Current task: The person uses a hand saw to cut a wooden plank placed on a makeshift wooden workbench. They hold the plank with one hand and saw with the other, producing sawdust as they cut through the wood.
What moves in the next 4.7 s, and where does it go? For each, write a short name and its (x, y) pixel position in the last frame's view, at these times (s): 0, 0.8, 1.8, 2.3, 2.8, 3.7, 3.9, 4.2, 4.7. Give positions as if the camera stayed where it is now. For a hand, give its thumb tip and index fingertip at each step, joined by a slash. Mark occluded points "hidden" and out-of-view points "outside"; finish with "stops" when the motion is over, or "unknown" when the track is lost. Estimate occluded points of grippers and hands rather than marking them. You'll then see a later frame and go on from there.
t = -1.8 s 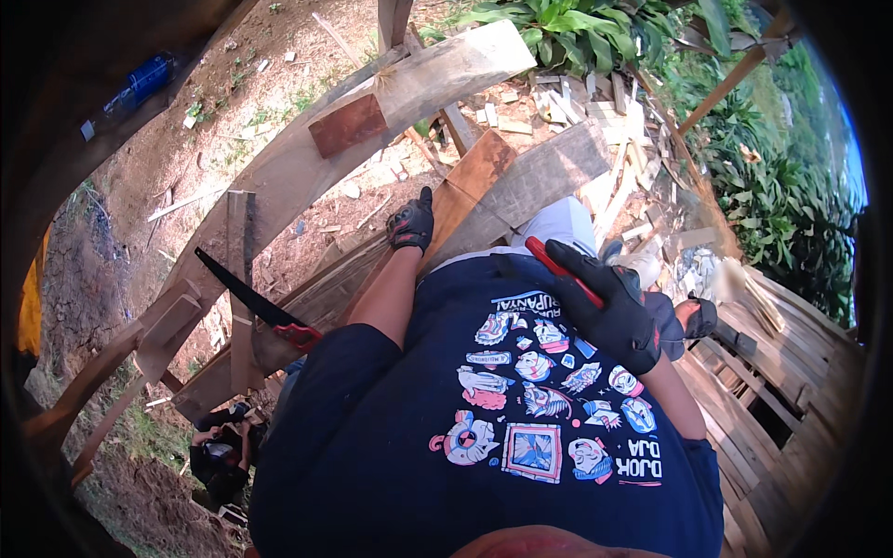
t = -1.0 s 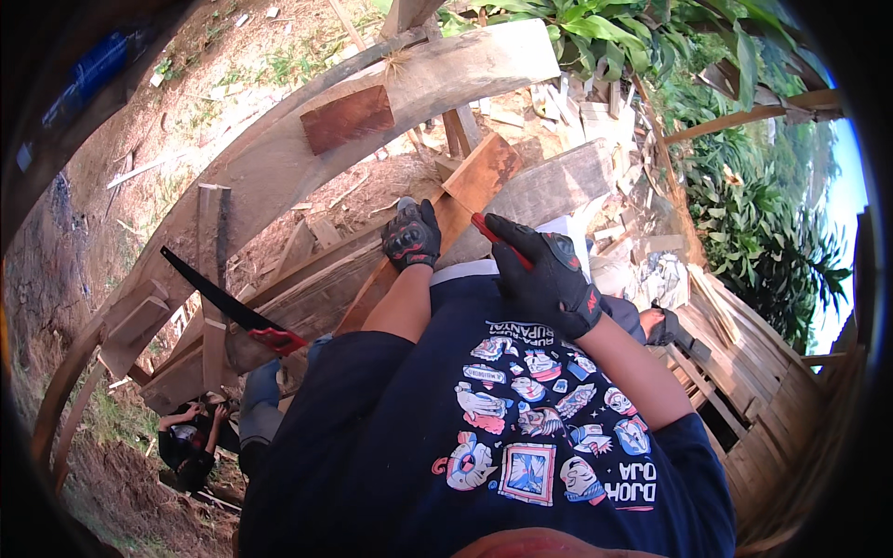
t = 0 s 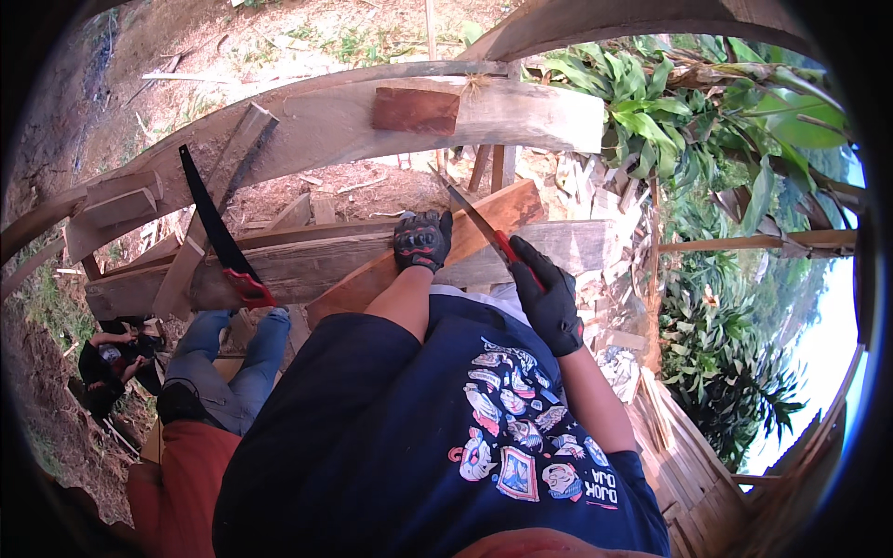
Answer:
narrow hand saw with straight red handle: (500, 237) (556, 323) (547, 308) (553, 327) (528, 289) (488, 229) (485, 222) (449, 181) (434, 197)
right hand: (518, 264)/(517, 241) (579, 374)/(580, 340) (564, 354)/(567, 328) (573, 374)/(575, 345) (542, 331)/(542, 302) (507, 255)/(511, 239) (502, 245)/(505, 230) (452, 186)/(454, 184) (458, 214)/(458, 201)

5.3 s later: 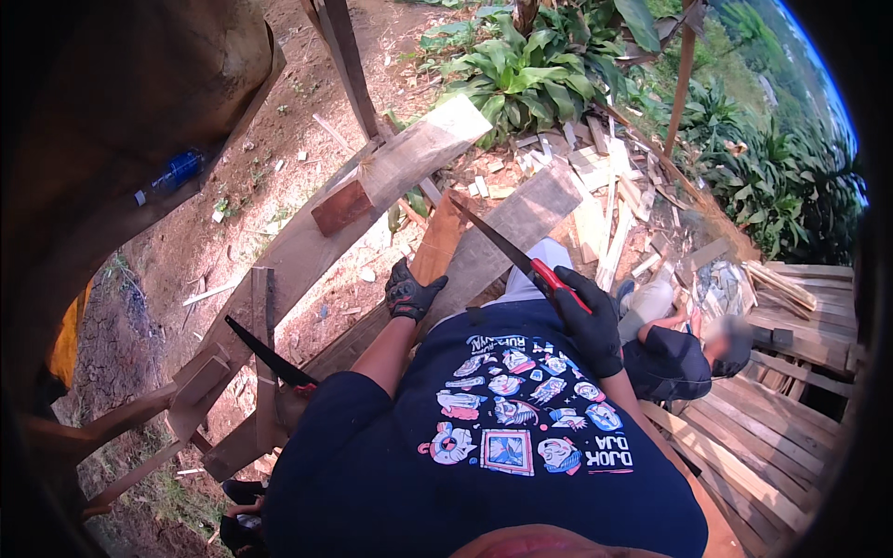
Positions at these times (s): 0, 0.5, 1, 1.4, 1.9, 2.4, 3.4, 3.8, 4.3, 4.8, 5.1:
narrow hand saw with straight red handle: (536, 265) (505, 278) (495, 281) (485, 280) (490, 284) (454, 266) (418, 251) (416, 246) (415, 245) (409, 249) (405, 248)
orange-brown wooden plank: (421, 273) (421, 285) (419, 296) (410, 296) (428, 309) (436, 307) (444, 306) stops
left hand: (439, 281)/(399, 261) (436, 303)/(407, 271) (434, 302)/(410, 277) (430, 295)/(413, 276) (440, 302)/(427, 286) (445, 304)/(432, 284) (452, 309)/(439, 288) (451, 310)/(439, 288) (449, 307)/(441, 289) (454, 310)/(441, 290) (457, 306)/(442, 288)
right hand: (558, 292)/(557, 273) (532, 316)/(527, 288) (526, 308)/(521, 283) (519, 306)/(514, 282) (532, 306)/(519, 284) (485, 281)/(474, 261) (437, 256)/(442, 245) (433, 250)/(433, 240) (431, 254)/(431, 243) (423, 257)/(423, 248) (415, 251)/(421, 245)

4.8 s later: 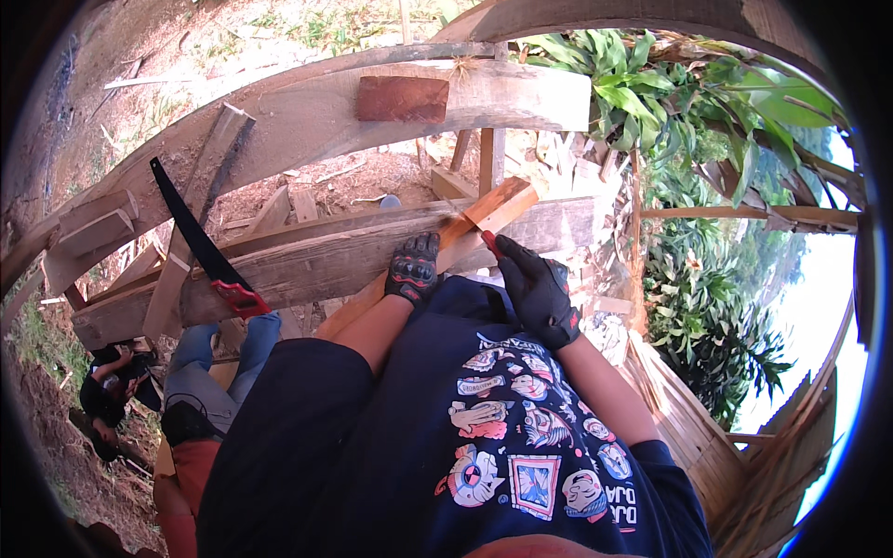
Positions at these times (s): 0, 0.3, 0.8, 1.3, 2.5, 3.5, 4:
narrow hand saw with straight red handle: (486, 234) (478, 225) (468, 215) (459, 211) (494, 250) (478, 229) (443, 199)
right hand: (503, 262)/(499, 242) (495, 246)/(492, 231) (485, 230)/(483, 216) (470, 227)/(467, 215) (513, 282)/(510, 250) (497, 252)/(495, 233) (452, 211)/(452, 198)

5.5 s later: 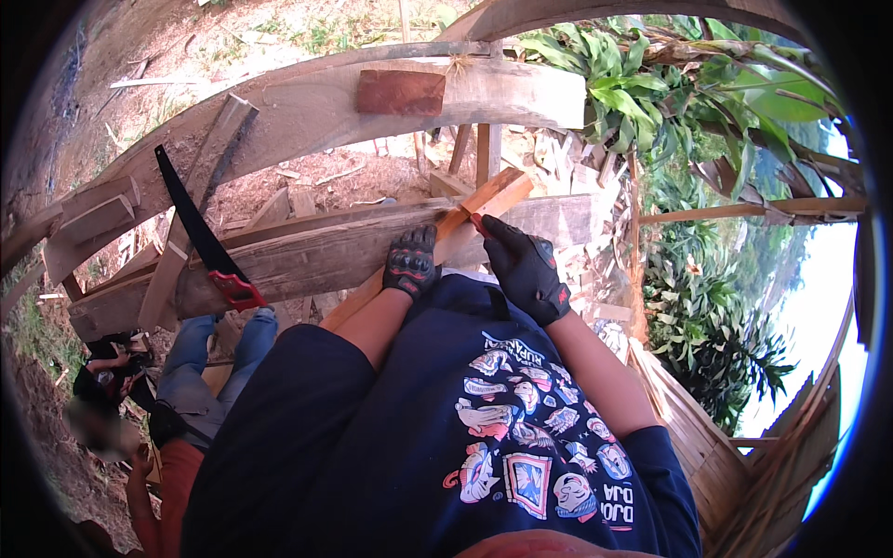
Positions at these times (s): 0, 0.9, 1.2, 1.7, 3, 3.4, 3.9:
narrow hand saw with straight red handle: (474, 218) (461, 211) (461, 210) (434, 182) (545, 284) (654, 388) (632, 312)
orange-brown wooden plank: (426, 250) (427, 249) (423, 244) (418, 237) (419, 223) (418, 230) (411, 233)
left hand: (436, 259)/(431, 228) (431, 258)/(425, 231) (426, 255)/(418, 230) (429, 244)/(421, 226) (457, 227)/(453, 205) (428, 236)/(423, 213) (418, 250)/(411, 227)
right hand: (490, 243)/(486, 220) (476, 239)/(469, 213) (472, 236)/(463, 210) (430, 202)/(430, 194) (537, 310)/(538, 265) (638, 414)/(650, 389) (635, 323)/(632, 312)

